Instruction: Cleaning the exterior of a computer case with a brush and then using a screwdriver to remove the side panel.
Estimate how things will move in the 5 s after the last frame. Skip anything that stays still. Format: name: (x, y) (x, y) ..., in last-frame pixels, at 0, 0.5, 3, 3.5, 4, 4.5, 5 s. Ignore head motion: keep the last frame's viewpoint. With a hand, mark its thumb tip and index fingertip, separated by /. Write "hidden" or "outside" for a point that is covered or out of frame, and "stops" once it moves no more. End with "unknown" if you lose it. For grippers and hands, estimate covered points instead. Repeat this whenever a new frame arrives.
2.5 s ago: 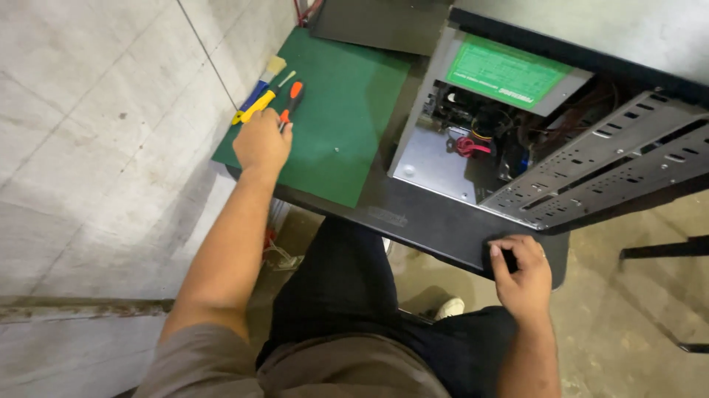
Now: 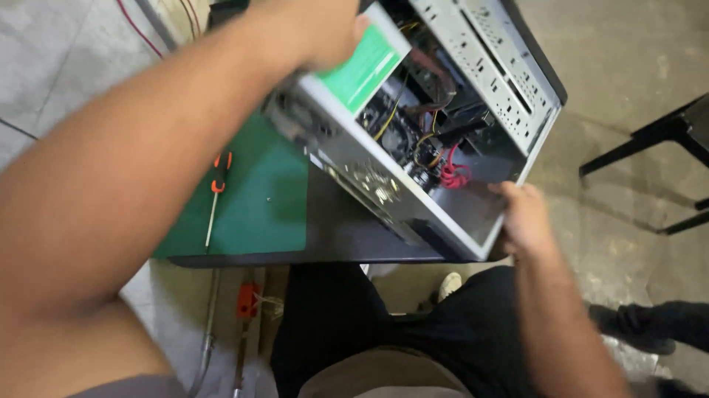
open computer case: (427, 127) (416, 167) (404, 187) (390, 169) (410, 146) (405, 150) (403, 151)
red coiled SATA cable: (452, 174) (452, 174) (471, 160) (469, 165) hidden hidden hidden
left hand: (371, 23)/(340, 24) (315, 188)/(305, 204) unknown
right hand: (498, 189)/(490, 185) (512, 164)/(510, 173) (455, 212)/(477, 214) (491, 184)/(519, 205) (500, 185)/(524, 205) (504, 181)/(523, 202) (495, 183)/(516, 204)

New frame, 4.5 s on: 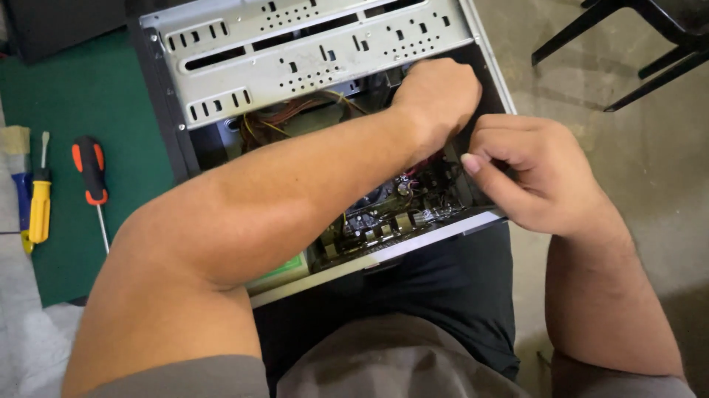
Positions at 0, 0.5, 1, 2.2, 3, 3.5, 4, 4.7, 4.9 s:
open computer case: (327, 127) (327, 126) (327, 124) (325, 125) (360, 127) (374, 115) (338, 126) (339, 134) (338, 121)
red coiled SATA cable: hidden hidden hidden (443, 189) (3, 73) (51, 63) (55, 93) stops
left hand: (446, 99)/(451, 118) (447, 102)/(453, 97) (456, 108)/(457, 99) (474, 102)/(471, 107) outside (52, 127)/(56, 148) outside/(31, 160) (379, 75)/(417, 55) (376, 117)/(403, 103)
right hand: (469, 155)/(496, 179) (457, 157)/(487, 181) (455, 158)/(477, 181) (456, 154)/(475, 178) (495, 163)/(525, 189) (506, 147)/(526, 164) (475, 162)/(511, 192) (489, 156)/(506, 188) (446, 148)/(490, 172)

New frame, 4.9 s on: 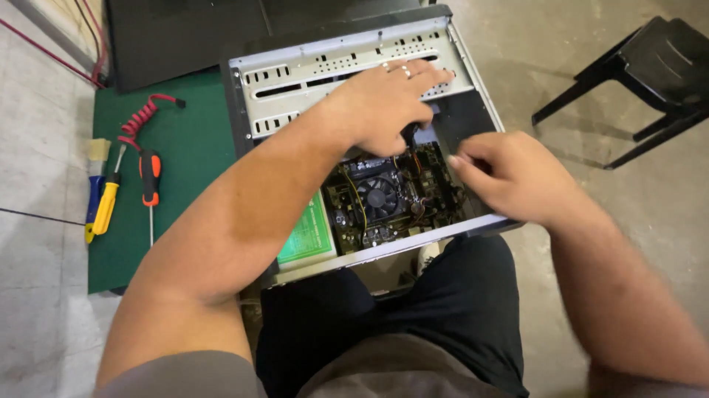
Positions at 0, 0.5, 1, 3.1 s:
left hand: (396, 141)/(418, 132) (403, 136)/(416, 129) (393, 125)/(414, 126) (163, 229)/(155, 235)
right hand: (453, 160)/(488, 180) (403, 160)/(417, 152) (397, 148)/(409, 152) unknown

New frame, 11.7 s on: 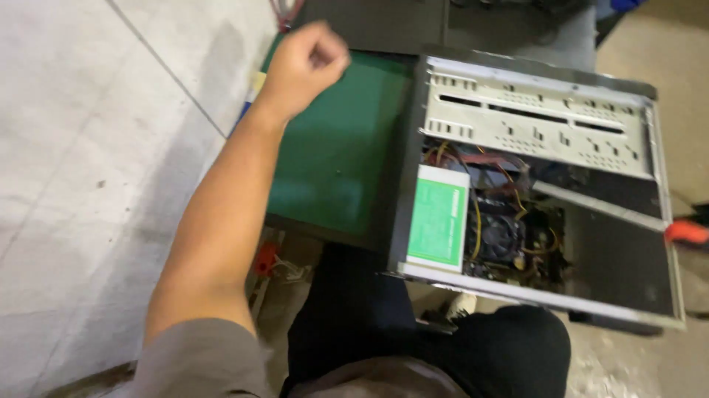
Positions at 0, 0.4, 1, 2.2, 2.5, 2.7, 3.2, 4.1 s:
orange and black screwdriver: hidden hidden (605, 228) outside outside outside outside (705, 230)
hard disk drive: (559, 177) (559, 177) (559, 177) (559, 177) (562, 180) (564, 183) (568, 188) (521, 139)
left hand: (344, 60)/(333, 62) (322, 168)/(322, 162) (343, 166)/(339, 166) (503, 155)/(506, 148) (573, 195)/(559, 196) (565, 190)/(551, 182) (560, 240)/(542, 231) (466, 148)/(495, 118)

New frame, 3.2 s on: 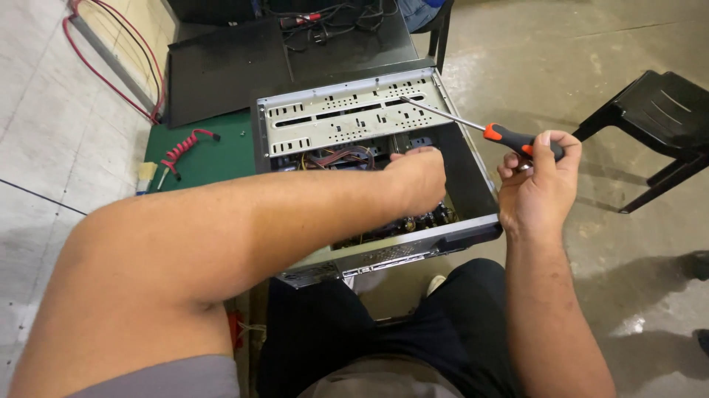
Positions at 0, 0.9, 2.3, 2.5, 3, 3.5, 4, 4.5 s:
open computer case: (371, 171) (371, 171) (371, 171) (371, 171) (371, 171) (355, 153) (343, 110) (360, 144)
red coiled SATA cable: (183, 146) (183, 146) (183, 146) (188, 134) (139, 162) (272, 292) (257, 198) (335, 286)
orange and black screwdriver: (492, 132) (486, 135) (503, 135) (484, 138) (489, 185) (368, 213) (442, 103) (385, 300)
hard disk drive: (401, 147) (265, 124) (246, 170) (240, 174) stops
left hand: (415, 188)/(400, 188) (243, 145)/(249, 117) (239, 153)/(225, 150) (196, 148)/(189, 144) (149, 169)/(166, 177) (272, 265)/(276, 282) (266, 212)/(277, 203) (343, 296)/(346, 287)
right hand: (548, 133)/(552, 136) (536, 134)/(541, 142) (547, 136)/(550, 147) (534, 132)/(536, 147) (571, 233)/(547, 227) (411, 227)/(428, 213) (473, 116)/(457, 126) (384, 310)/(374, 296)

